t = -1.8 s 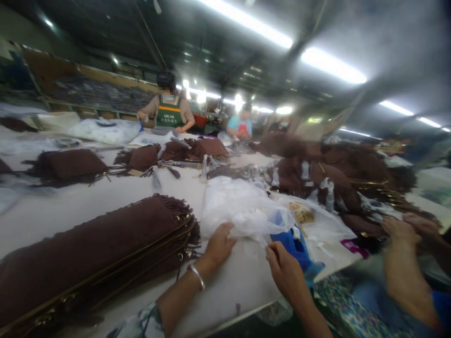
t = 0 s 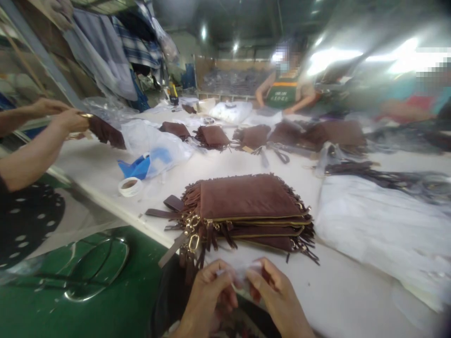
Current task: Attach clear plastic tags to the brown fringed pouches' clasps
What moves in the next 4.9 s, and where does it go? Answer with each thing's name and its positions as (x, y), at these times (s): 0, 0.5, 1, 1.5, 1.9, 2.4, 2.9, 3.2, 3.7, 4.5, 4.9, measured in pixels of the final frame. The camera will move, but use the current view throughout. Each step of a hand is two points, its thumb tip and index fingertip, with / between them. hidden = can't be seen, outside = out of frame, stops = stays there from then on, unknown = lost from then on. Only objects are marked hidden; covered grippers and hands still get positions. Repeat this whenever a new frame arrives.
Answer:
small clear plastic tag sleeve: (239, 275) (232, 282) (228, 280) (224, 272) (203, 277) (197, 282) (191, 282) (185, 286) (188, 275) (197, 265) (209, 256)
left hand: (234, 269)/(234, 282) (237, 284)/(238, 276) (229, 294)/(232, 296) (222, 274)/(219, 288) (207, 285)/(200, 286) (197, 270)/(195, 286) (190, 280)/(188, 286) (188, 280)/(185, 285) (187, 273)/(183, 281) (197, 256)/(200, 265) (200, 247)/(207, 258)
right hand: (248, 270)/(252, 282) (245, 275)/(253, 299) (240, 280)/(235, 287) (226, 271)/(228, 272) (210, 269)/(209, 275) (207, 270)/(214, 262) (209, 265)/(212, 256) (206, 241)/(216, 236) (199, 237)/(210, 252) (210, 240)/(213, 256) (217, 247)/(218, 248)

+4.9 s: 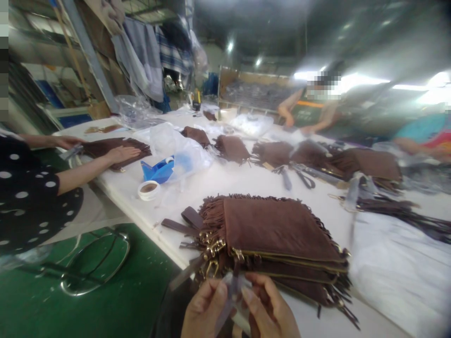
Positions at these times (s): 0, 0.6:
left hand: (225, 283)/(229, 296) (224, 283)/(231, 276)
right hand: (246, 288)/(242, 285) (247, 271)/(246, 285)

